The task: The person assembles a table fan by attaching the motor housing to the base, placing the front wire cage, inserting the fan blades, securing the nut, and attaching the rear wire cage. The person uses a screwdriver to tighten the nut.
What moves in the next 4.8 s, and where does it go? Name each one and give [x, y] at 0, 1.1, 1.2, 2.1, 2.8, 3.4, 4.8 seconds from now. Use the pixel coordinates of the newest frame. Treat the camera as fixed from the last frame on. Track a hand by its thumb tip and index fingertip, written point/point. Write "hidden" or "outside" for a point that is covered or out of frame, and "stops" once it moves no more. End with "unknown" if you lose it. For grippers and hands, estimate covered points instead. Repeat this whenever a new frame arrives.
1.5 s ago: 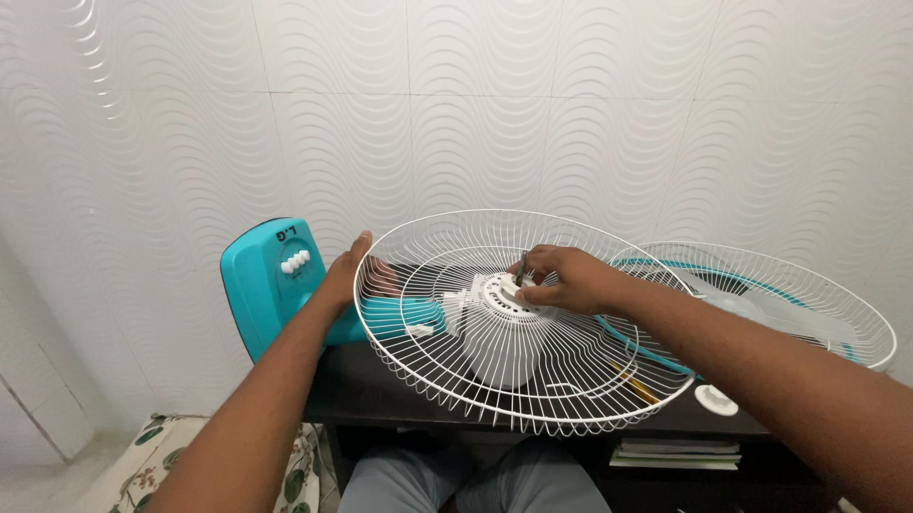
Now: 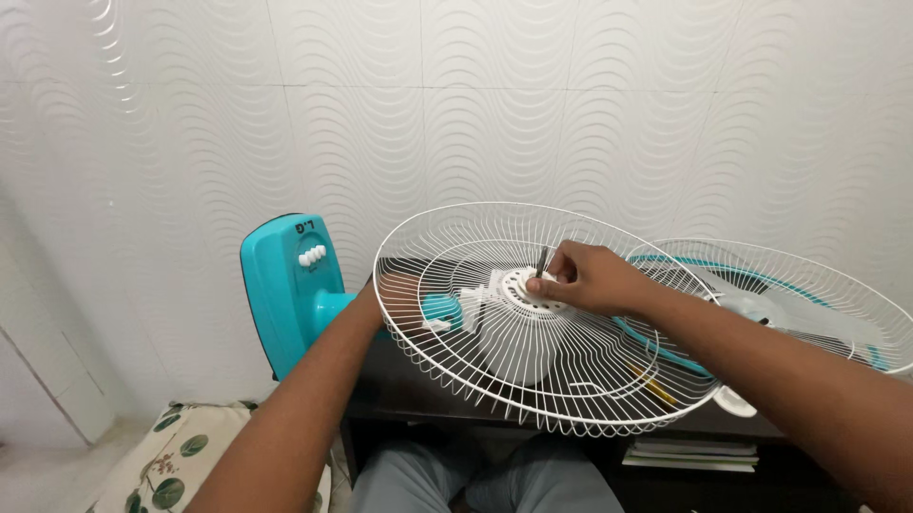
teal table fan body with white motor: [311, 295] [308, 292] [308, 294] [306, 294] [295, 281] [296, 288] [298, 289]
left hand: [442, 306]/[455, 267] [446, 311]/[457, 275] [441, 321]/[451, 284] [441, 329]/[450, 292] [404, 342]/[415, 301] [405, 336]/[403, 311] [406, 340]/[401, 313]
right hand: [529, 288]/[557, 280] [523, 296]/[555, 285] [522, 299]/[558, 287] [529, 304]/[528, 268] [524, 313]/[521, 268] [559, 291]/[517, 254] [546, 293]/[511, 248]

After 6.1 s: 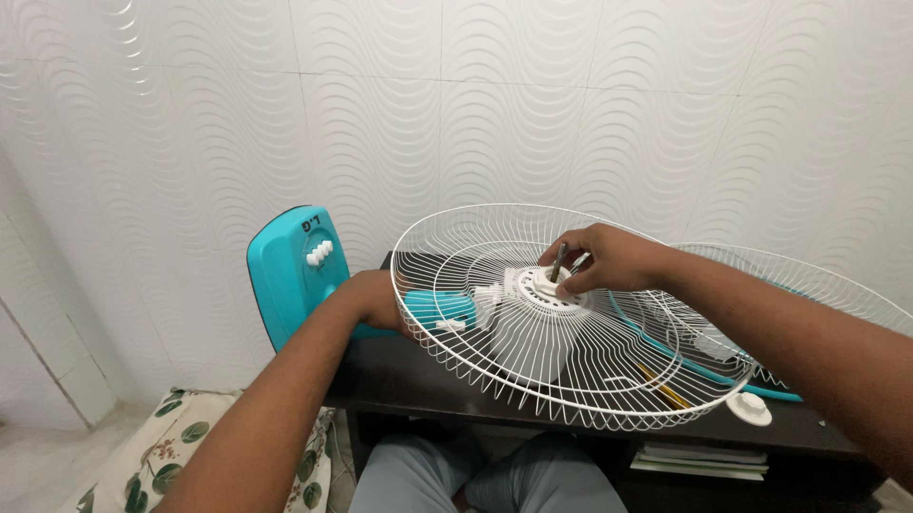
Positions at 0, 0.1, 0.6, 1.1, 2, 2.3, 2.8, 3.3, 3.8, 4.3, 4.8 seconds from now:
teal table fan body with white motor: [310, 282] [309, 281] [307, 282] [308, 284] [317, 284] [316, 284] [316, 280] [350, 271] stops
left hand: [421, 343]/[417, 308] [421, 343]/[417, 309] [421, 341]/[414, 310] [419, 341]/[416, 310] [419, 343]/[416, 309] [418, 340]/[416, 309] [417, 339]/[414, 306] [363, 261]/[371, 245] [538, 280]/[518, 256] [544, 282]/[530, 275] [523, 266]/[530, 259]
right hand: [561, 296]/[545, 263] [557, 291]/[545, 263] [552, 290]/[558, 280] [575, 257]/[558, 241] [548, 288]/[569, 276] [554, 287]/[579, 285] [551, 287]/[547, 258] [544, 288]/[545, 265] [571, 274]/[567, 271] [572, 277]/[561, 258] [565, 287]/[572, 279]

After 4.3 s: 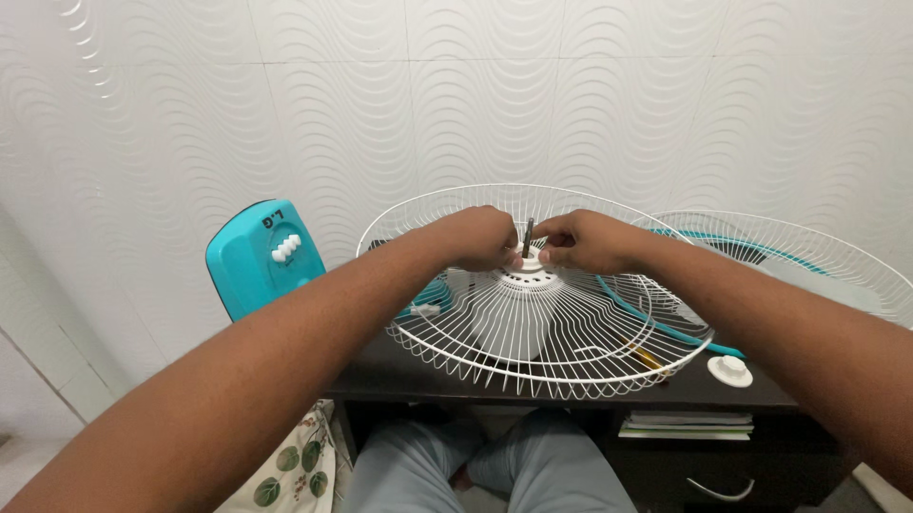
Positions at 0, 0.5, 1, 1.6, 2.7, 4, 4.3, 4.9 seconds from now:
left hand: [514, 266]/[501, 259] [493, 251]/[499, 243] [519, 278]/[489, 262] [507, 283]/[487, 263] [500, 265]/[497, 254] [497, 256]/[496, 251] [518, 268]/[490, 254] [517, 275]/[488, 258]
right hand: [542, 258]/[531, 239] [534, 269]/[544, 260] [536, 259]/[544, 260] [539, 261]/[532, 249] [542, 277]/[544, 266] [543, 284]/[534, 248] [541, 285]/[544, 258] [542, 285]/[543, 258]

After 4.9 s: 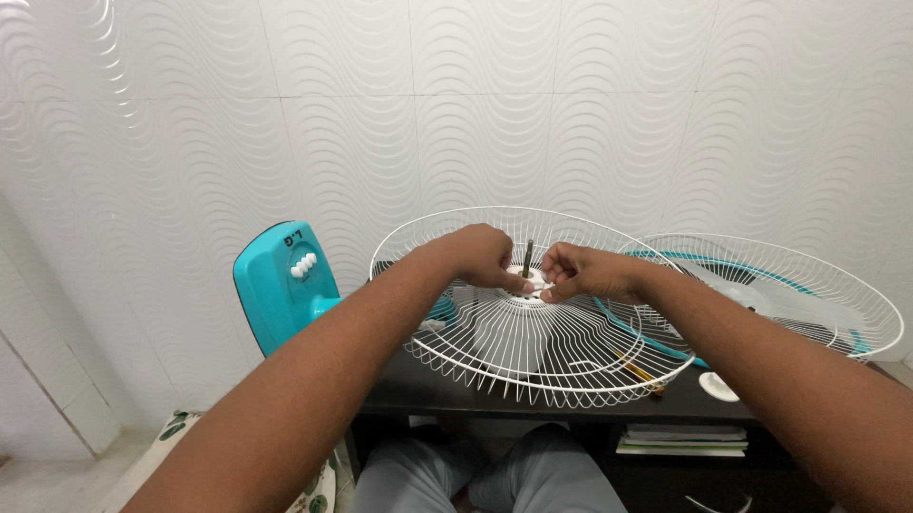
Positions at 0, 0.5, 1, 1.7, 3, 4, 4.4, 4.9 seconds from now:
left hand: [518, 290]/[491, 273] [513, 285]/[495, 272] [521, 272]/[498, 266] [520, 279]/[496, 271] [507, 270]/[502, 266] [507, 291]/[500, 276] [504, 274]/[507, 267] [502, 279]/[512, 265]
right hand: [541, 299]/[543, 274] [542, 298]/[539, 270] [544, 297]/[538, 265] [545, 299]/[551, 295] [539, 287]/[546, 285] [542, 299]/[558, 301] [544, 289]/[553, 289] [550, 277]/[539, 271]

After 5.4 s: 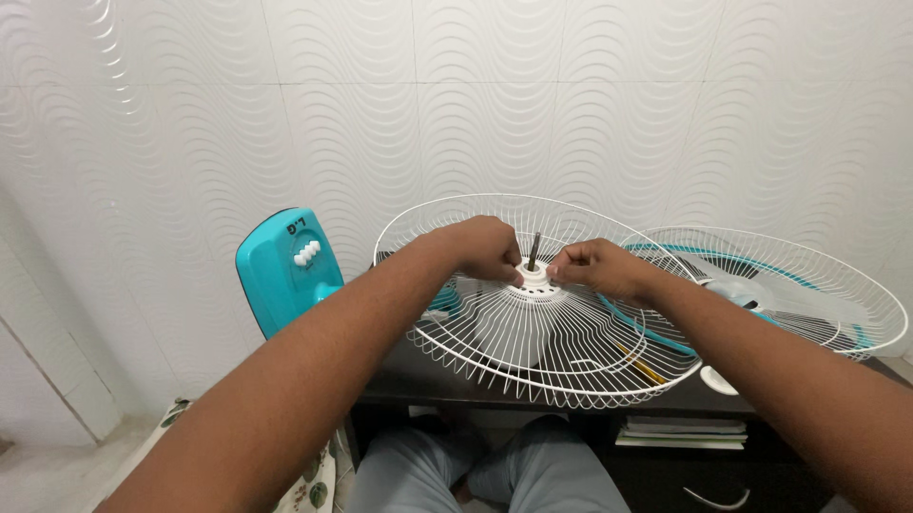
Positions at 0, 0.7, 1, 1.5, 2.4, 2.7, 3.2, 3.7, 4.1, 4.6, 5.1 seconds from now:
left hand: [514, 288]/[507, 273] [517, 283]/[500, 271] [511, 277]/[511, 267] [503, 270]/[507, 264] [507, 274]/[517, 265] [503, 273]/[502, 271] [500, 270]/[497, 269] [512, 280]/[504, 278] [512, 284]/[504, 280] [517, 285]/[514, 260] [523, 292]/[501, 272]
right hand: [551, 275]/[554, 283] [543, 276]/[550, 277] [547, 273]/[547, 279] [538, 284]/[552, 276] [548, 274]/[560, 289] [544, 283]/[538, 256] [537, 290]/[545, 270] [535, 287]/[552, 275] [528, 288]/[558, 278] [544, 262]/[549, 275] [553, 266]/[545, 264]

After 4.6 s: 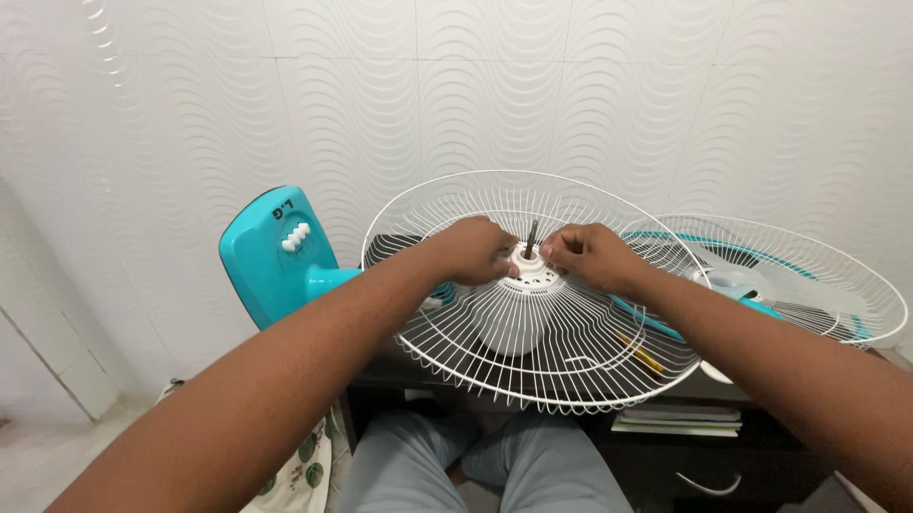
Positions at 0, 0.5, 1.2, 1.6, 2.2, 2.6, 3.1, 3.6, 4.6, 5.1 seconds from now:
teal table fan body with white motor: [285, 259] [285, 259] [285, 259] [285, 259] [285, 259] [285, 259] [285, 259] [276, 240] [268, 275] [268, 274]
white wire fan cage: [534, 288] [534, 288] [534, 288] [534, 288] [534, 288] [534, 288] [534, 288] [539, 290] [523, 280] [519, 274]
left hand: [515, 275]/[512, 250] [520, 283]/[499, 262] [511, 273]/[499, 268] [498, 269]/[512, 261] [505, 279]/[504, 269] [502, 275]/[505, 271] [496, 266]/[508, 262] [460, 241]/[476, 213] [387, 248]/[389, 200] [384, 249]/[389, 197]
right hand: [542, 253]/[547, 265] [551, 257]/[543, 255] [550, 262]/[544, 241] [547, 269]/[542, 242] [550, 272]/[544, 247] [549, 276]/[542, 241] [552, 279]/[550, 262] [534, 287]/[542, 247] [502, 274]/[520, 253] [500, 277]/[519, 249]

